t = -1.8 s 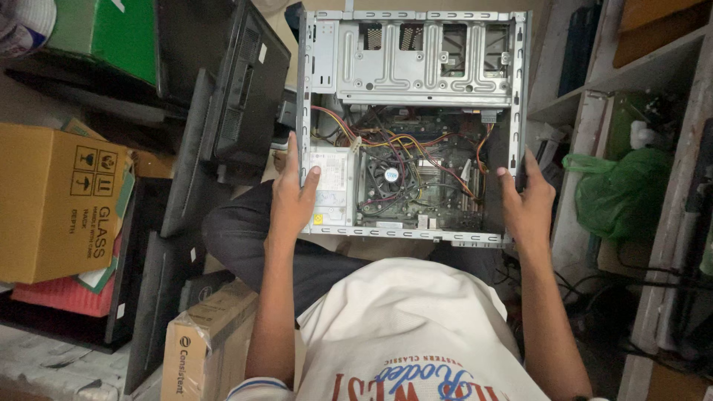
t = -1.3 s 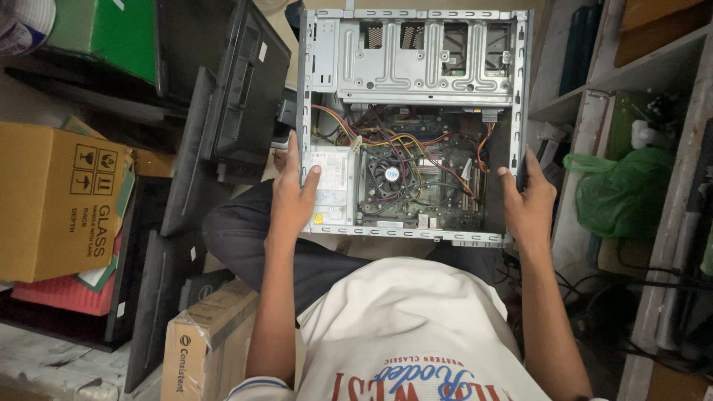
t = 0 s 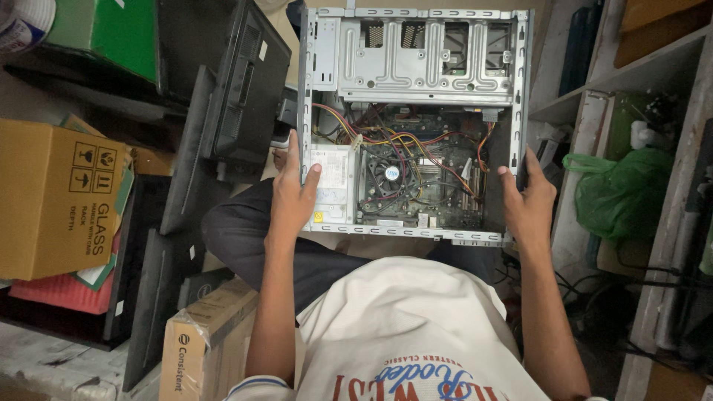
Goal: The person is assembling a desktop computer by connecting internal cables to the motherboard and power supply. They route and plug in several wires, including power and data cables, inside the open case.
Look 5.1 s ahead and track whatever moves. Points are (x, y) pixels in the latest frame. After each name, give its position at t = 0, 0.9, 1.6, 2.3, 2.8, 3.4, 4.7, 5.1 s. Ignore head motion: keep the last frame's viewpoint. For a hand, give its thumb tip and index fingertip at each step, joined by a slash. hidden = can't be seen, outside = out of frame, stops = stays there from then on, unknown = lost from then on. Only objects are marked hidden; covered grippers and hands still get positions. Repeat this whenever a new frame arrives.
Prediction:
thin red and black wire: hidden hidden hidden hidden hidden hidden (389, 120) (389, 94)
right hand: (503, 168)/(521, 146) (503, 167)/(522, 146) (503, 161)/(522, 138) (438, 71)/(441, 61) (446, 47)/(450, 49) outside (409, 129)/(414, 127) (441, 104)/(427, 86)

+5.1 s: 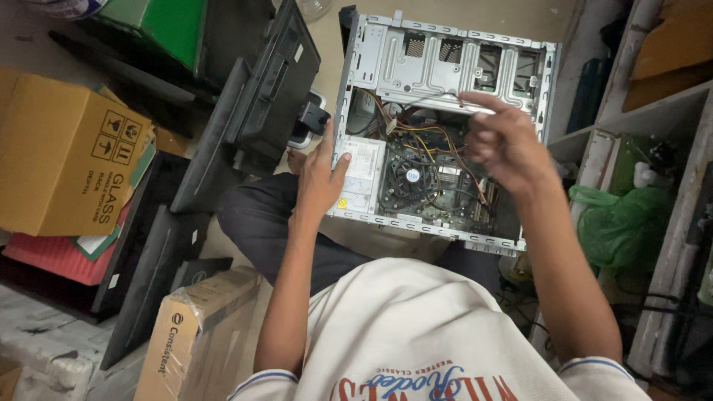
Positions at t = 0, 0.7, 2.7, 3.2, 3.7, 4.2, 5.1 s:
thin red and black wire: (429, 101) (480, 93) (424, 48) (444, 50) hidden hidden (336, 98)
multicolored power cable with white connector: (449, 147) (449, 147) (445, 160) (417, 154) (485, 184) (494, 183) (510, 183)
left hand: (347, 156)/(327, 120) (349, 157)/(329, 121) (394, 153)/(394, 133) (467, 159)/(467, 156) (479, 210)/(473, 203) (485, 229)/(485, 212) (478, 246)/(476, 228)
right hand: (475, 117)/(464, 100) (579, 85)/(567, 83) outside outside unknown

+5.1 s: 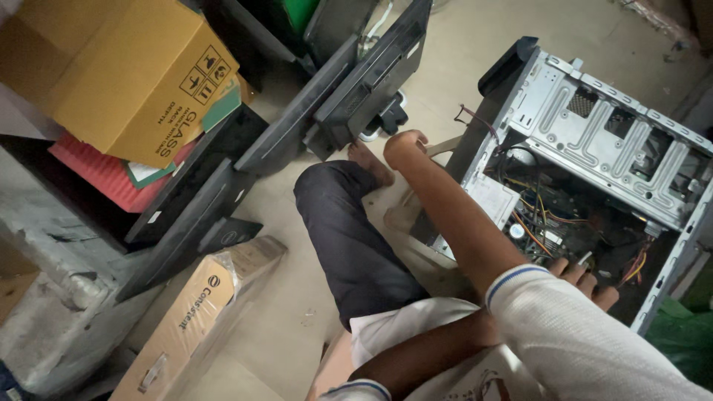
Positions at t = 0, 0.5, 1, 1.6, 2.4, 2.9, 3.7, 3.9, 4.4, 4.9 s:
multicolored power cable with white connector: (635, 265) (610, 250) (607, 243) (573, 206) (554, 184) (554, 186) (542, 192) (553, 196) (643, 236) (660, 214)
left hand: (563, 310)/(567, 293) (576, 288)/(576, 281) (577, 283)/(591, 274) (549, 235)/(537, 231) (529, 207)/(511, 207) (526, 207)/(509, 208) (511, 206)/(499, 211) (508, 199)/(501, 204) (491, 193)/(513, 195) (508, 219)/(536, 204)
right hand: (398, 167)/(404, 155) (378, 254)/(374, 237) (542, 301)/(546, 294) (639, 270)/(641, 268) (643, 268)/(642, 265) (640, 267)/(637, 264) (565, 257)/(571, 266) (567, 277)/(563, 277) outside outside

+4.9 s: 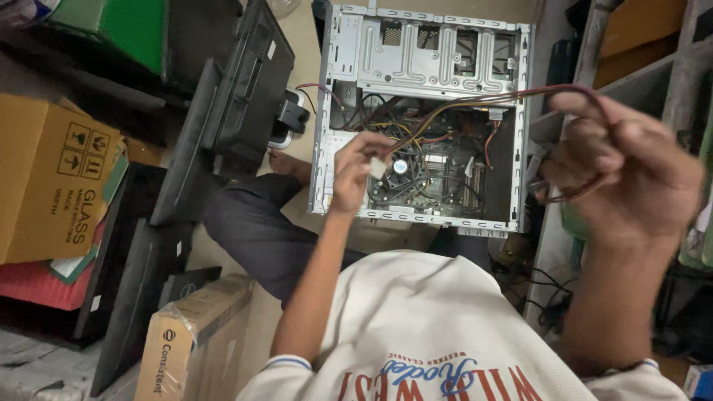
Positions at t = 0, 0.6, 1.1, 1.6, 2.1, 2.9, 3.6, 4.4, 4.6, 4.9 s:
multicolored power cable with white connector: (490, 99) (460, 28) (245, 46) (335, 106) (326, 107) (325, 87) stops
multicolored power cable with gray connector: (490, 137) (490, 137) (490, 137) (490, 137) (490, 137) (490, 137) (488, 116) stops
left hand: (367, 165)/(390, 140) (345, 50)/(331, 47) (265, 61)/(275, 80) (323, 97)/(325, 104) (307, 86)/(311, 107) (485, 107)/(486, 112) (496, 108)/(498, 118) (495, 108)/(496, 120) (493, 108)/(494, 118) (494, 116)/(499, 118)
right hand: (638, 129)/(565, 105) (581, 80)/(542, 48) (437, 41)/outside (510, 140)/(530, 120) stops

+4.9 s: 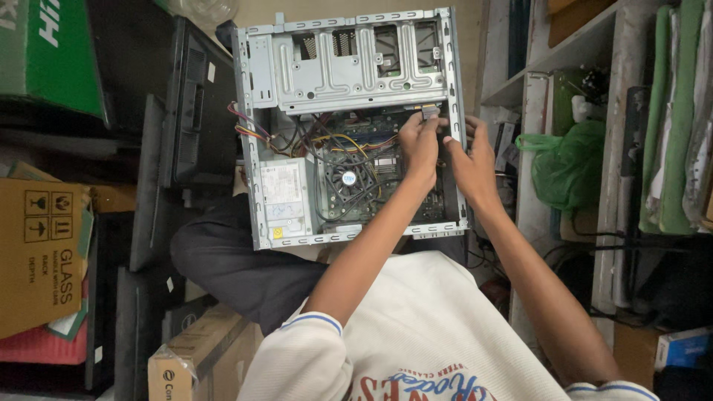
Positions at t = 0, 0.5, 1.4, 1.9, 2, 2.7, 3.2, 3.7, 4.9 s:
open desktop computer case: (352, 129) (352, 129) (352, 129) (352, 129) (352, 129) (352, 129) (352, 129) (352, 129) (361, 115)
multicolored power cable with gray connector: (428, 121) (428, 127) (325, 105) (382, 120) (387, 117) (420, 123) (387, 135) (365, 131) (385, 150)
left hand: (434, 115)/(441, 114) (438, 122)/(443, 118) (333, 57)/(333, 47) (380, 100)/(380, 95) (367, 115)/(361, 90) (327, 145)/(330, 142) (320, 166)/(322, 153) (317, 162)/(315, 154) (339, 175)/(341, 157)
right hand: (449, 140)/(463, 117) (451, 137)/(464, 118) (448, 131)/(464, 114) (368, 125)/(361, 111) (379, 123)/(368, 128) (415, 125)/(405, 146) (389, 138)/(391, 138) (376, 128)/(381, 129) (398, 162)/(400, 152)

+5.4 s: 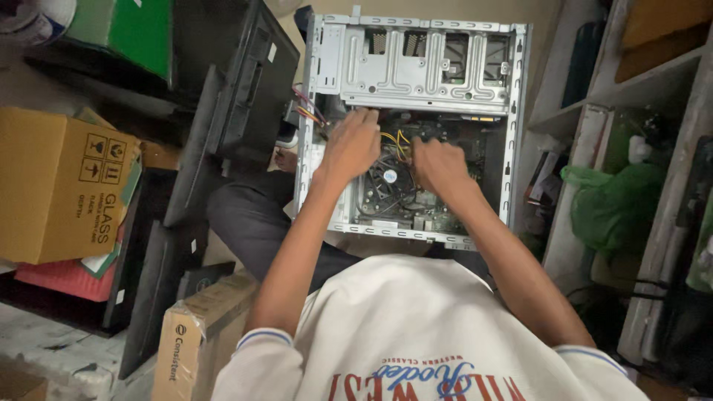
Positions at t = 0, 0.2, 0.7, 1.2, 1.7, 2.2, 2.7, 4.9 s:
multicolored power cable with gray connector: (404, 145) (390, 126) (384, 122) (394, 119) (392, 126) (381, 121) (332, 111) (297, 65)
left hand: (375, 130)/(375, 116) (372, 122)/(373, 117) (372, 120)/(380, 111) (378, 124)/(378, 123) (368, 113)/(363, 108) (353, 115)/(352, 109) (307, 107)/(299, 111) outside
right hand: (417, 156)/(420, 148) (402, 133)/(408, 129) (388, 114)/(387, 105) (389, 127)/(388, 116) (411, 139)/(410, 123) (403, 136)/(406, 129) (393, 124)/(394, 110) (398, 180)/(395, 177)

